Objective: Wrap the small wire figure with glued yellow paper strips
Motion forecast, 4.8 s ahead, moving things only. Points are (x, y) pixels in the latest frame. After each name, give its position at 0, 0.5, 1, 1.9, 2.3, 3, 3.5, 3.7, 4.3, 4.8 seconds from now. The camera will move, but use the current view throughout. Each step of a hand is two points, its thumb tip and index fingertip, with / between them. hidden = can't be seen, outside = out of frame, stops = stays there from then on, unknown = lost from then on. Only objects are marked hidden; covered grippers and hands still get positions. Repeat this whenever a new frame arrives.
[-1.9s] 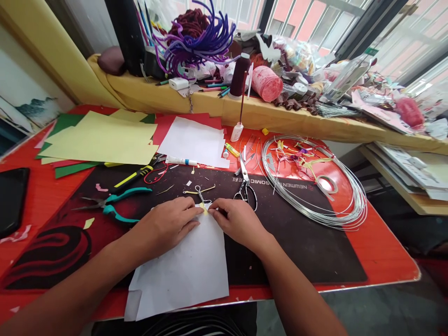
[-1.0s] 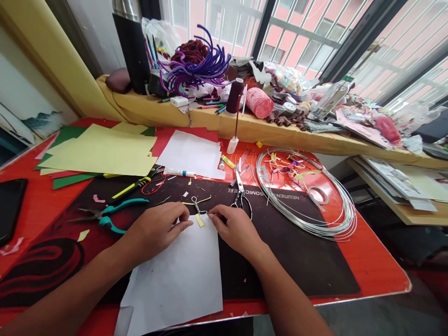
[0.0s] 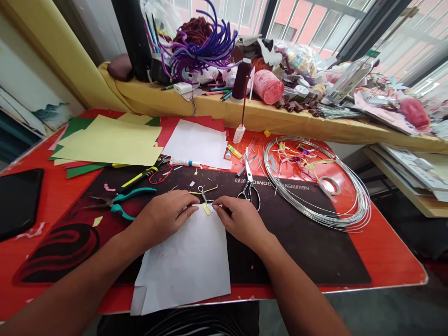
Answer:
small yellow paper strip: (206, 210) (206, 210) (206, 210) (207, 208) (207, 208) (207, 208) (207, 208) (208, 208) (206, 205) (198, 195)
left hand: (197, 206)/(198, 206) (196, 201)/(186, 206) (195, 198)/(193, 205) (198, 211)/(204, 214) (199, 211)/(203, 214) (198, 203)/(200, 204) (202, 205)/(201, 203) (201, 205)/(200, 206) (201, 200)/(200, 204) (197, 191)/(191, 191)
right hand: (217, 207)/(212, 208) (216, 208)/(211, 208) (217, 206)/(212, 207) (216, 208)/(212, 209) (217, 209)/(212, 209) (217, 209)/(212, 209) (216, 210)/(212, 209) (216, 210)/(212, 209) (215, 210)/(210, 209) (242, 194)/(238, 194)

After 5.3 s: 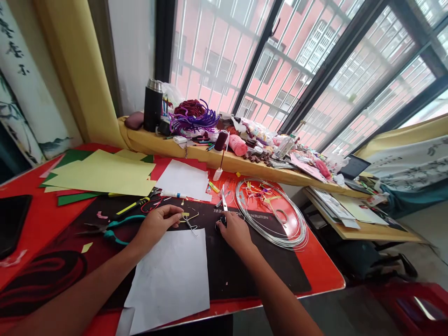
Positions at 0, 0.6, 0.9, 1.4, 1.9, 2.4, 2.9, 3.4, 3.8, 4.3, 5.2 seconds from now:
small yellow paper strip: (186, 215) (179, 207) (177, 206) (176, 207) (175, 204) (175, 206) (175, 206) (175, 206) (175, 207) (176, 206) (182, 209)
black-handled scissors: (225, 208) (224, 212) (226, 215) (203, 226) (186, 230) (183, 233) (181, 233) (182, 235) (182, 235) (186, 230) (227, 207)
left hand: (185, 214)/(184, 212) (181, 209)/(180, 205) (181, 207)/(178, 209) (179, 205)/(175, 210) (177, 203)/(173, 209) (176, 203)/(173, 209) (176, 204)/(174, 209) (176, 205)/(173, 209) (176, 205)/(173, 210) (177, 205)/(173, 210) (183, 210)/(179, 210)
right hand: (219, 222)/(221, 214) (223, 220)/(223, 216) (228, 216)/(229, 214) (206, 238)/(206, 228) (193, 245)/(190, 234) (188, 253)/(186, 240) (185, 254)/(185, 243) (186, 255)/(185, 245) (185, 255)/(187, 247) (187, 251)/(188, 245) (224, 214)/(224, 211)

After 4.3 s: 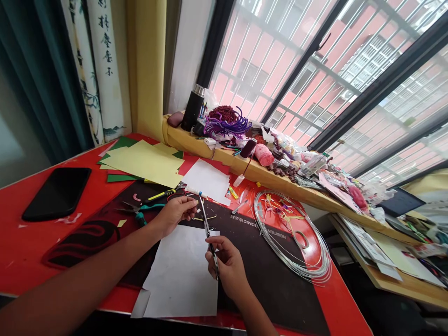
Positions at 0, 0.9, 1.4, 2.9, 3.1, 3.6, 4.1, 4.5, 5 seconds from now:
small yellow paper strip: (199, 203) (203, 208) (203, 210) (206, 214) (205, 214) (206, 217) (206, 218) (207, 220) (211, 219)
black-handled scissors: (207, 230) (245, 215) (240, 212) stops
left hand: (200, 202)/(195, 206) (205, 209)/(200, 208) (207, 211)/(201, 210) (207, 214)/(203, 213) (206, 214)/(203, 213) (208, 217)/(204, 216) (209, 217)/(205, 216) (211, 220)/(207, 219) (213, 212)/(206, 218)
right hand: (205, 251)/(204, 244) (240, 222)/(240, 218) (235, 224)/(236, 217) (235, 231)/(233, 222) (235, 230)/(233, 222) (213, 220)/(211, 219) (212, 216)/(210, 222) (211, 218)/(210, 224) (217, 217)/(217, 224)

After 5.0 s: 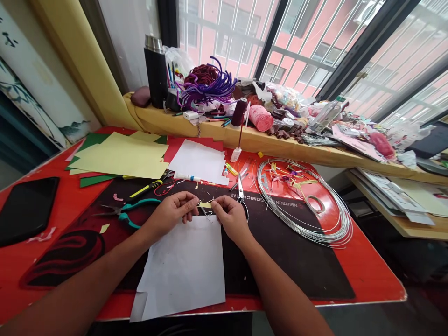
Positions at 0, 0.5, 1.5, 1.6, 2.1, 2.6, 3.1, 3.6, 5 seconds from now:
small yellow paper strip: (205, 205) (203, 210) (203, 230) stops
red-handled glue brush: (242, 130) (242, 130) (242, 130) (242, 130) (242, 130) (242, 127) (244, 133) (253, 129) (263, 137)
small white glue bottle: (235, 155) (235, 155) (235, 155) (235, 155) (235, 155) (235, 155) (235, 155) (235, 156) (224, 159)
left hand: (202, 199)/(199, 205) (203, 205)/(196, 212) (200, 225)/(193, 231) (200, 226)/(191, 234) (201, 215)/(190, 227) (199, 213)/(191, 226) (202, 196)/(196, 210) (237, 159)/(234, 149) (223, 161)/(228, 154)
right hand: (211, 201)/(213, 209) (209, 207)/(210, 214) (211, 205)/(210, 212) (211, 205)/(211, 212) (215, 197)/(217, 204) (240, 145)/(242, 144) (237, 138)/(235, 142) (241, 135)/(238, 140) (255, 133)/(249, 142)

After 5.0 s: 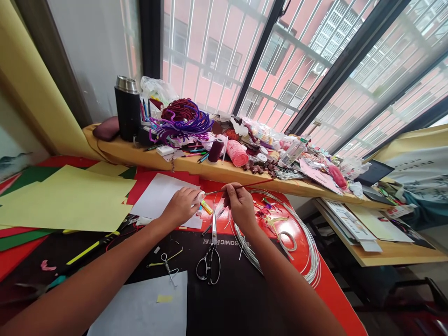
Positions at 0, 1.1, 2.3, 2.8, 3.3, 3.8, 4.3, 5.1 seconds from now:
red-handled glue brush: (234, 188) (233, 193) (250, 197) (260, 213) (246, 248) (216, 291) (206, 298) (206, 293)
small white glue bottle: (198, 198) (204, 201) (204, 195) (210, 190) stops
left hand: (197, 201)/(202, 193) (202, 204)/(209, 195) (202, 199)/(206, 191) (212, 197)/(212, 191) (184, 233)/(185, 233) (151, 302)/(157, 303) (149, 303)/(157, 303) (149, 305)/(154, 305)
right hand: (227, 184)/(222, 190) (221, 192)/(215, 199) (238, 193)/(232, 199) (250, 209)/(243, 215) (238, 244)/(231, 251) (203, 284)/(194, 301) (190, 289)/(181, 306) (189, 288)/(182, 302)

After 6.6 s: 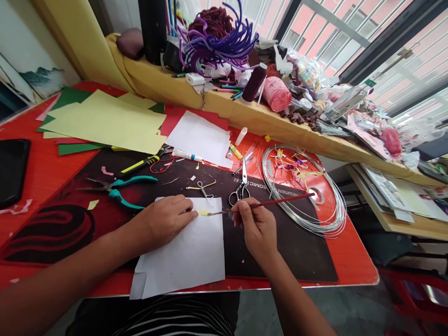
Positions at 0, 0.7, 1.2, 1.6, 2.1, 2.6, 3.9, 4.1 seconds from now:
red-handled glue brush: (260, 204) (261, 205) (249, 201) (251, 204) (264, 205) (249, 205) stops
right hand: (241, 201)/(232, 214) (242, 203)/(232, 215) (227, 200)/(218, 213) (231, 201)/(224, 213) (244, 203)/(233, 214) (228, 202)/(220, 215) (232, 200)/(223, 213) (228, 200)/(218, 213)

